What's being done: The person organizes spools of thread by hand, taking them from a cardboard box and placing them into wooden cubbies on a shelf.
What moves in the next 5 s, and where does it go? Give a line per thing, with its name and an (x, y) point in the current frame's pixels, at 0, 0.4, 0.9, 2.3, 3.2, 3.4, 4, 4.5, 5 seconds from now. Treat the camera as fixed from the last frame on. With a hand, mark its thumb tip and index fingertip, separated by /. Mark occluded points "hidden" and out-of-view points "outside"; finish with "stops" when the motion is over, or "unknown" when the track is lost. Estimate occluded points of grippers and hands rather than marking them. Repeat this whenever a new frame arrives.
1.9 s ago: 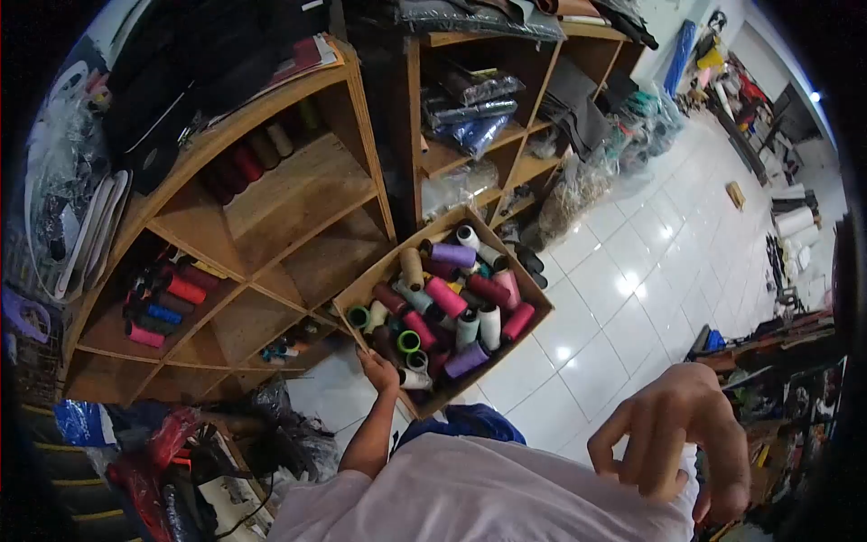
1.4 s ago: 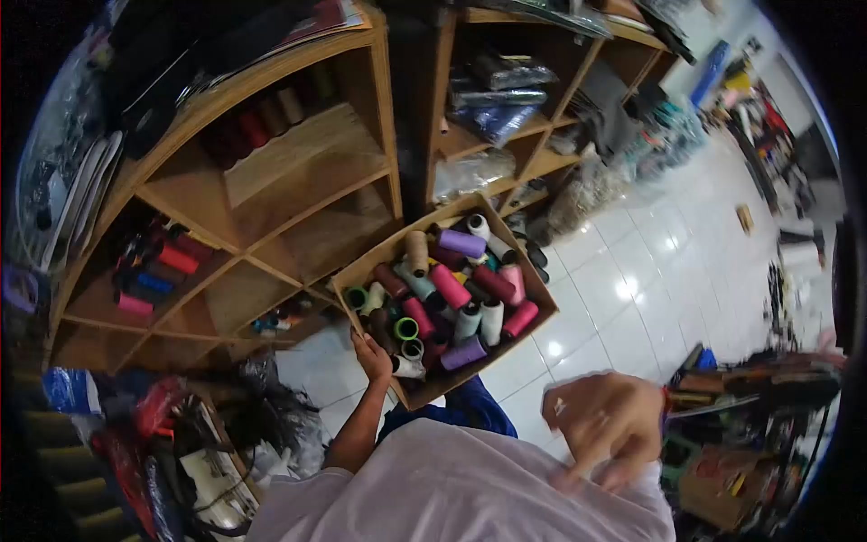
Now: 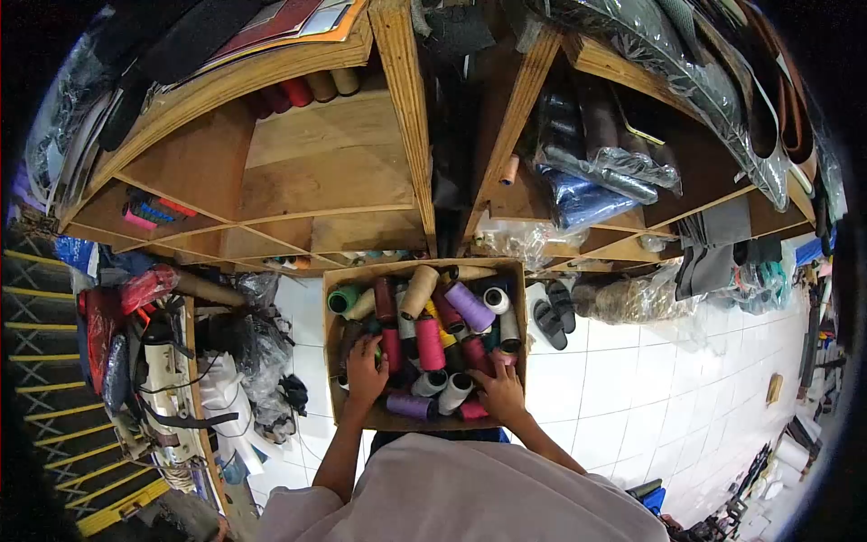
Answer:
teal thread spool: hidden hidden hidden hidden (354, 359) (360, 382) (350, 344) (310, 212) (368, 91)
left hand: (384, 356)/(378, 336) (380, 365)/(370, 349) (378, 389)/(367, 374) (371, 348)/(374, 324) (358, 351)/(344, 342) (362, 362)/(348, 353) (316, 355)/(301, 335) (335, 342)/(318, 325) (329, 337)/(329, 332)
right hand: (481, 394)/(470, 371) (485, 389)/(473, 372) (472, 395)/(466, 369) (456, 402)/(458, 379) (442, 388)/(444, 358) (393, 396)/(385, 361) (367, 356)/(372, 327) (319, 235)/(334, 195) (363, 96)/(382, 90)

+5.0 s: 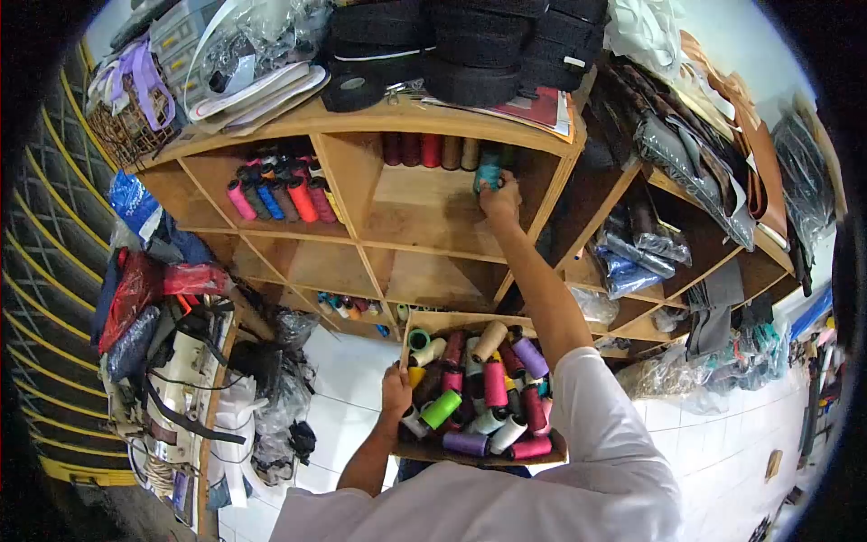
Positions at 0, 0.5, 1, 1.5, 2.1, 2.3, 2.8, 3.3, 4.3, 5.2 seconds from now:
lime green thread spool: (440, 409) (440, 409) (440, 409) (440, 409) (440, 409) (440, 409) (442, 422) (453, 415) (456, 395) (456, 395)
maroon thread spool: hidden hidden hidden hidden hidden hidden hidden hidden (526, 391) (482, 368)
left hand: (405, 369)/(402, 366) (404, 366)/(402, 361) (404, 365)/(401, 363) (402, 367)/(398, 362) (404, 369)/(399, 364) (409, 369)/(402, 361) (411, 383)/(397, 368) (406, 383)/(400, 375) (401, 391)/(397, 384) (482, 376)/(475, 356)
right hand: (484, 175)/(495, 174) (475, 176)/(481, 184) (487, 165)/(502, 160) (481, 166)/(500, 178) (458, 202)/(476, 187) (451, 249)/(467, 222) (427, 433)/(437, 411) (453, 427)/(460, 410) (517, 380)/(535, 369) (490, 395)/(493, 384)

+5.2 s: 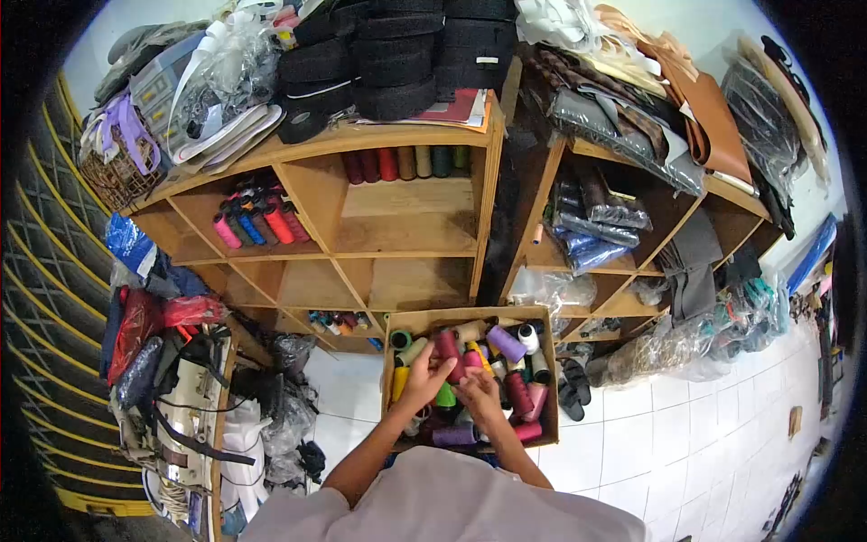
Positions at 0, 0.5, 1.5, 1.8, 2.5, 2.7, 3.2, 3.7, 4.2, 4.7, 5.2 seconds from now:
maroon thread spool: (448, 352) (443, 185) (462, 177) (461, 176) (456, 179) (457, 172) (459, 165) stops
left hand: (452, 361)/(444, 344) (452, 189)/(439, 177) (460, 177)/(449, 174) (466, 178)/(458, 170) (443, 183)/(444, 186) (448, 178)/(448, 182) (418, 308)/(413, 298) (446, 420)/(433, 397) (425, 423)/(432, 408) (427, 428)/(436, 408) (473, 390)/(470, 367)
right hand: (465, 380)/(467, 370) (505, 425)/(505, 418) (523, 442)/(526, 435) (522, 449)/(527, 443) (520, 446)/(526, 439) (521, 447)/(525, 441) (528, 440)/(533, 435) (499, 425)/(512, 397) (515, 413)/(523, 396) (491, 379)/(493, 366) (477, 375)/(483, 366)

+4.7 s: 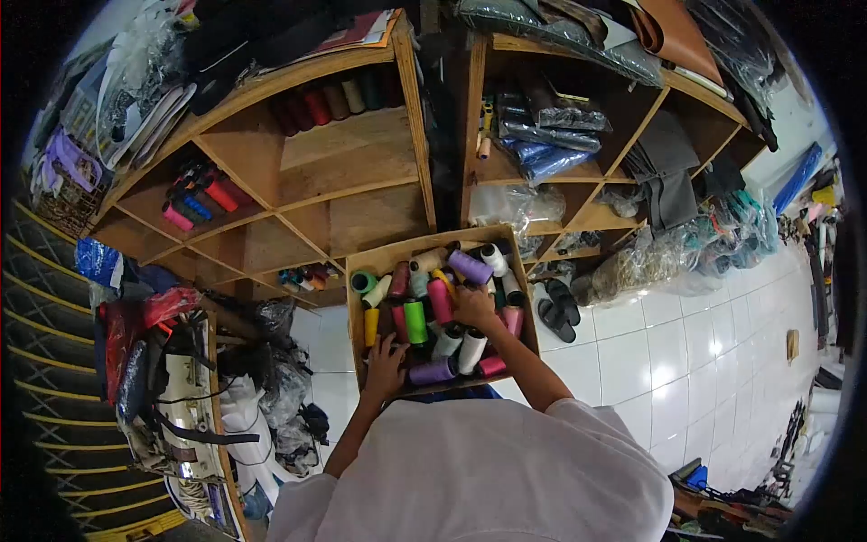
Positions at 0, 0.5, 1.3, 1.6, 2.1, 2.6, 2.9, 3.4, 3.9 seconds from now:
pink thread spool: (440, 301) (426, 299) (315, 297) (303, 174) (294, 156) (289, 156) (290, 148) (289, 142) (286, 139)
lavender thread spool: (469, 267) (469, 267) (461, 278) (431, 318) (375, 270) (320, 154) (307, 141) (300, 133) (300, 132)
left hand: (401, 369)/(406, 346) (440, 322)/(433, 298) (315, 309)/(297, 288) (296, 188)/(274, 170) (293, 170)/(268, 157) (299, 184)/(296, 168) (297, 174)/(295, 162) (297, 157)/(290, 153) (297, 158)/(285, 147)
right hand: (459, 307)/(460, 293) (444, 305)/(451, 295) (445, 287)/(475, 279) (410, 326)/(438, 316) (359, 282)/(379, 266) (311, 170)/(327, 152) (300, 156)/(314, 138) (296, 144)/(312, 126) (300, 144)/(309, 127)

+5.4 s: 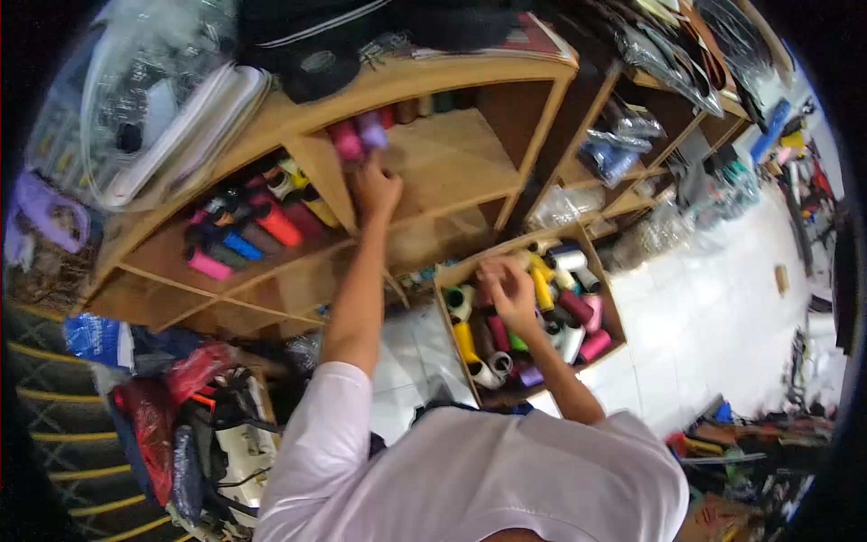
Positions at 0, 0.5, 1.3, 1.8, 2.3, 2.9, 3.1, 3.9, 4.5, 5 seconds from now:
white thread spool: (570, 260) (570, 260) (570, 260) (570, 260) (570, 260) (566, 264) (563, 264) (555, 258) (386, 157) (389, 156)
dark green thread spool: (454, 298) (454, 298) (454, 298) (454, 298) (456, 296) (451, 302) (467, 312) (486, 336) (476, 323) (474, 323)
left hand: (387, 172)/(376, 150) (392, 171)/(389, 155) (411, 187)/(394, 160) (474, 323)/(460, 309) (469, 306)/(450, 288) (462, 315)/(452, 307) (478, 327)/(468, 318) (491, 347)/(475, 339) (483, 336)/(470, 330) (482, 335)/(468, 329)
right hand: (490, 276)/(488, 261) (560, 399)/(565, 389) (557, 378)/(554, 370) (579, 353)/(577, 346) (587, 353)/(587, 345) (580, 284)/(582, 252) (575, 280)/(577, 253) (565, 276)/(566, 267) (391, 181)/(395, 162) (389, 179)/(400, 164)

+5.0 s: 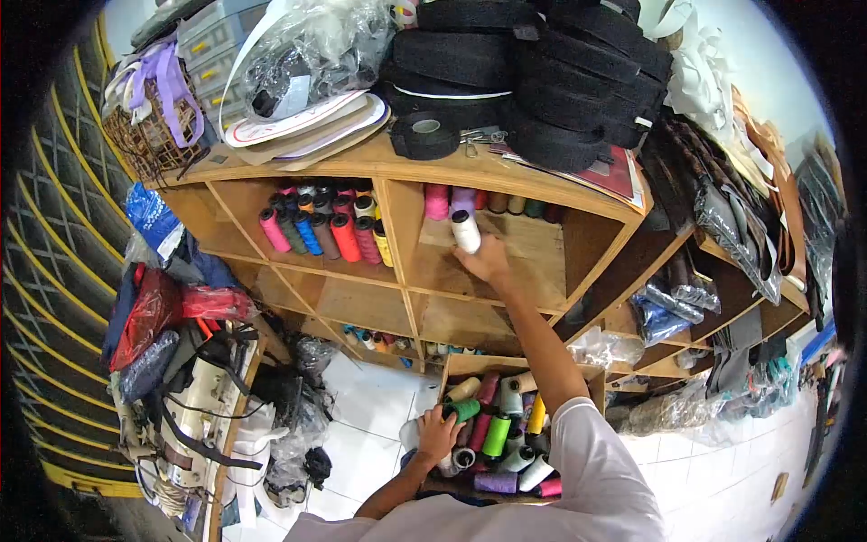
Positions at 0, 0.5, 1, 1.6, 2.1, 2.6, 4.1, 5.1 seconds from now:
white thread spool: (466, 232) (467, 226) (499, 215) (492, 210) (487, 209) stops
right hand: (453, 252)/(470, 244) (454, 246)/(470, 242) (488, 216)/(504, 207) (484, 215)/(503, 203) (476, 216)/(499, 202) (471, 221)/(496, 203) (471, 222)/(497, 201) (471, 229)/(506, 208)

